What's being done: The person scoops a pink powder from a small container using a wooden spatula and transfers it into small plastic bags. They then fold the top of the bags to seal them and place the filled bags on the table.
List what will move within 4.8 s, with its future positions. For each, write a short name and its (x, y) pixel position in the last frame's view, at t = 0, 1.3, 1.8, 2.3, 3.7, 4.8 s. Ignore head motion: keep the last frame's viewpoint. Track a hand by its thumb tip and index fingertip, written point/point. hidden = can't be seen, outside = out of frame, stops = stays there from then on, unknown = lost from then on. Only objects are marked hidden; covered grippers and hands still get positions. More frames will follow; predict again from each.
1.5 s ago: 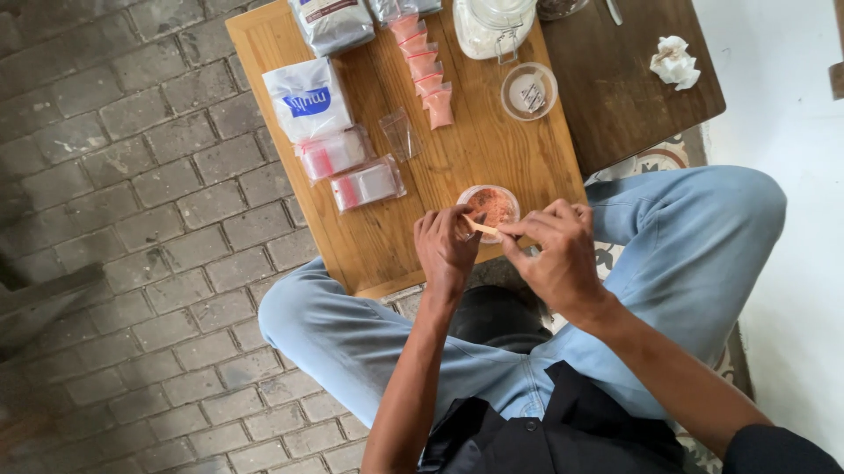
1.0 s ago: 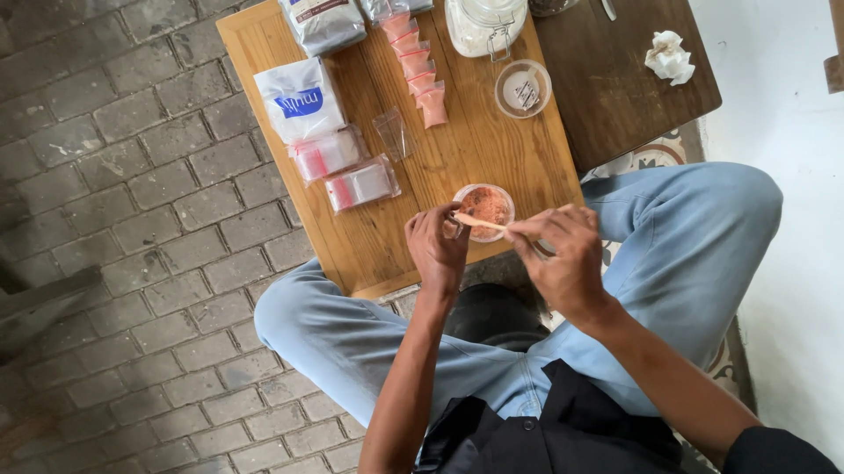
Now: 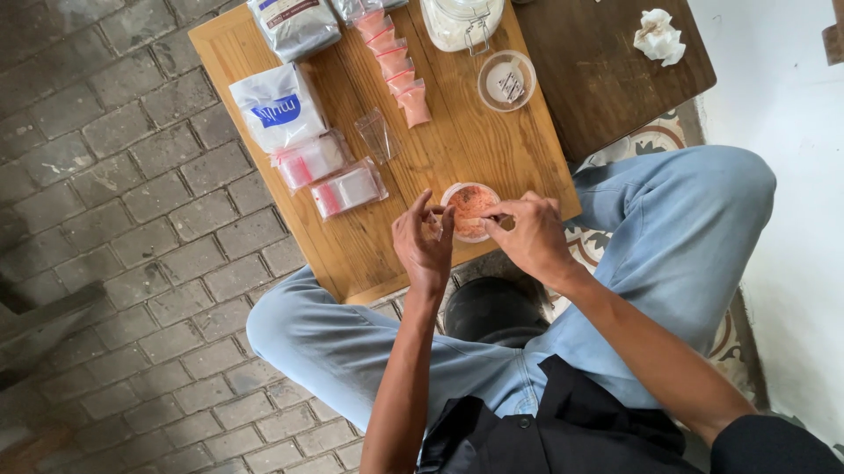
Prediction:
small wooden spoon: (480, 220) (481, 224) (465, 235) (497, 206) (472, 234) (485, 229)
small clear plastic bag: (434, 224) (450, 229) (446, 228) (436, 226) (438, 226) (449, 230)
left hand: (452, 207)/(430, 192) (466, 209)/(435, 186) (468, 211)/(432, 186) (455, 210)/(423, 188) (457, 208)/(429, 188) (468, 209)/(459, 209)
right hand: (487, 223)/(484, 218) (494, 229)/(495, 220) (485, 244)/(485, 250) (516, 209)/(518, 206) (479, 241)/(478, 237) (507, 230)/(511, 220)

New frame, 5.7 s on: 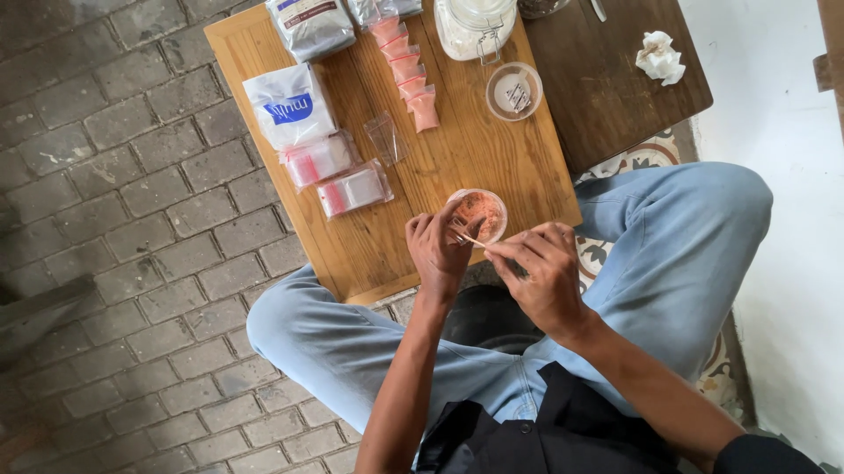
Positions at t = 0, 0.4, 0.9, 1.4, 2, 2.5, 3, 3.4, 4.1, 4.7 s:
small wooden spoon: (473, 241) (480, 236) (482, 218) (479, 225) (482, 221) (512, 210) (493, 226) (484, 229) (501, 216) (481, 227)
small clear plastic bag: (455, 233) (457, 234) (437, 224) (442, 221) (441, 221) (450, 227) (458, 231) (460, 230) (440, 225) (437, 224)
left hand: (485, 217)/(460, 199) (484, 220)/(467, 204) (459, 208)/(442, 197) (464, 204)/(446, 195) (460, 205)/(444, 196) (471, 207)/(455, 198) (477, 211)/(461, 197) (480, 211)/(463, 198) (461, 207)/(439, 193) (455, 207)/(437, 194)
right hand: (487, 249)/(487, 248) (497, 245)/(497, 243) (491, 222)/(487, 218) (475, 228)/(474, 222) (487, 225)/(485, 221) (529, 206)/(530, 200) (509, 226)/(508, 216) (494, 233)/(492, 224) (512, 221)/(511, 215) (483, 232)/(481, 229)

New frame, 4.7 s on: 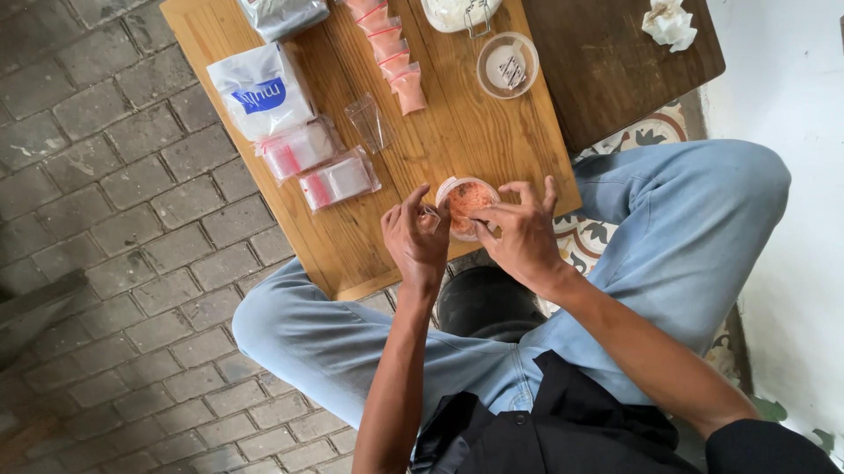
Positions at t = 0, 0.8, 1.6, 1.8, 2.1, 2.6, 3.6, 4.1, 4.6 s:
small wooden spoon: (475, 219) (497, 207) (476, 227) (456, 232) (468, 226) (479, 213) (476, 216) (499, 203) (483, 219)
small clear plastic bag: (427, 217) (434, 219) (448, 226) (442, 225) (438, 222) (423, 218) (428, 221) (436, 219) (450, 225)
left hand: (446, 199)/(426, 186) (451, 202)/(432, 188) (466, 206)/(443, 188) (462, 204)/(435, 187) (458, 203)/(430, 185) (441, 198)/(416, 185) (444, 199)/(426, 185) (452, 201)/(433, 186) (459, 204)/(442, 188)
right hand: (477, 223)/(474, 220) (516, 206)/(516, 201) (487, 232)/(486, 222) (474, 246)/(472, 243) (488, 244)/(489, 240) (484, 215)/(482, 213) (481, 219)/(479, 216) (520, 200)/(521, 197) (508, 217)/(507, 210)

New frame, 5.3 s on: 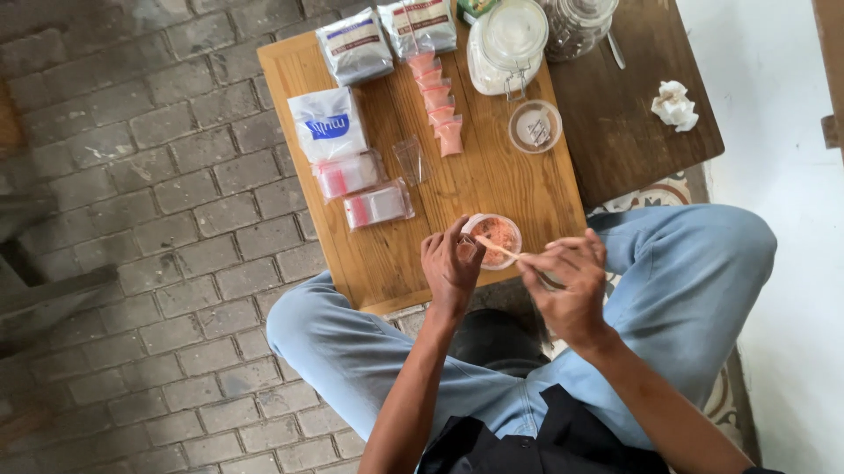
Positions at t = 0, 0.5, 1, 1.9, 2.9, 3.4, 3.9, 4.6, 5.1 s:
small wooden spoon: (500, 249) (499, 239) (487, 243) (529, 243) (531, 262) (491, 234) (487, 237) (483, 239) (490, 242)
small clear plastic bag: (466, 248) (457, 269) (460, 274) (473, 264) (476, 257) (451, 264) (440, 243) stops
left hand: (485, 235)/(464, 217) (478, 258)/(457, 239) (482, 260)/(465, 244) (493, 253)/(472, 237) (499, 243)/(472, 223) (472, 254)/(454, 232) (461, 232)/(440, 210) (459, 225)/(443, 205) (463, 226)/(448, 208)
right hand: (516, 264)/(520, 261) (502, 243)/(502, 241) (486, 248)/(486, 244) (553, 239)/(546, 238) (547, 270)/(546, 266) (497, 250)/(497, 249) (502, 238)/(495, 239) (485, 239)/(487, 237) (505, 238)/(505, 244)

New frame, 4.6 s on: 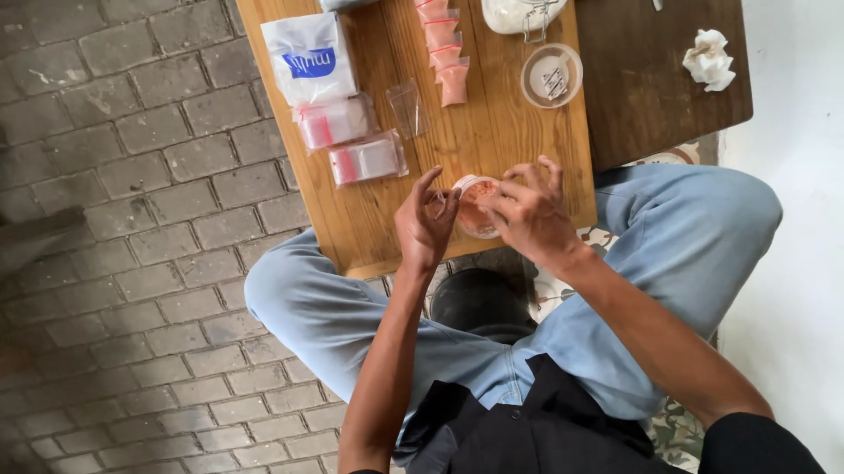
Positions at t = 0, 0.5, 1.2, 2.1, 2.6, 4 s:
small wooden spoon: (483, 208) (491, 212) (476, 195) (471, 221) (470, 233) (528, 196)
small clear plastic bag: (437, 207) (440, 207) (442, 205) (446, 211) (446, 210) (460, 219)
left hand: (458, 191)/(442, 168) (462, 193)/(448, 172) (460, 196)/(451, 174) (461, 194)/(451, 181) (459, 193)/(449, 181) (480, 203)/(464, 190)
right hand: (486, 207)/(488, 206) (508, 208)/(507, 215) (492, 200)/(491, 200) (470, 227)/(472, 220) (470, 243)/(473, 238) (551, 189)/(559, 188)

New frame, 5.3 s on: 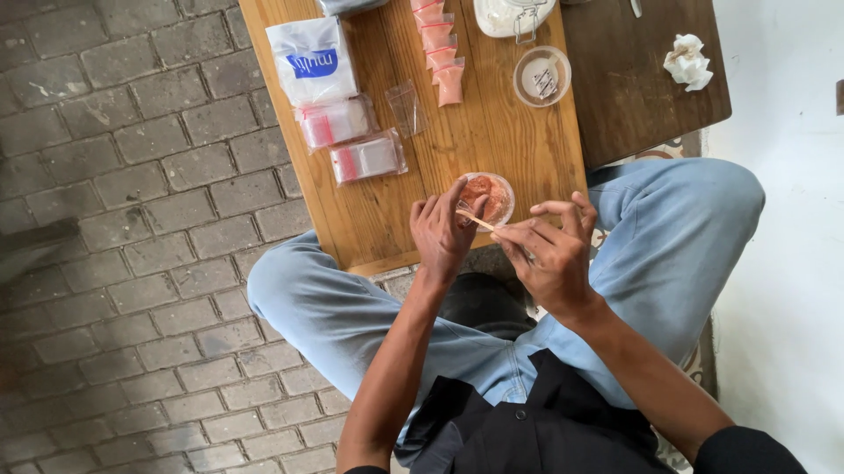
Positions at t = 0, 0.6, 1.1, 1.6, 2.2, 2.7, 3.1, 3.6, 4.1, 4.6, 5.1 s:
small wooden spoon: (481, 222) (484, 219) (523, 188) (481, 203) (485, 195) (485, 195) (481, 200) (488, 203) (526, 194) (505, 208) (489, 212)
small clear plastic bag: (463, 216) (465, 215) (461, 210) (442, 204) (445, 203) (441, 203) (440, 203) (441, 204) (456, 210) stops
left hand: (486, 198)/(466, 178) (489, 199)/(469, 179) (484, 195)/(462, 174) (458, 187)/(437, 167) (459, 184)/(439, 163) (456, 185)/(437, 167) (456, 186)/(439, 167) (458, 187)/(440, 167) (475, 193)/(455, 173) (476, 201)/(458, 172) (485, 197)/(455, 172)
right hand: (494, 233)/(497, 232) (494, 222)/(498, 220) (547, 191)/(551, 191) (487, 214)/(484, 210) (492, 201)/(495, 198) (491, 201)/(491, 197) (485, 206)/(489, 201) (504, 206)/(504, 202) (549, 195)/(553, 189) (528, 207)/(532, 201) (507, 211)/(510, 208)

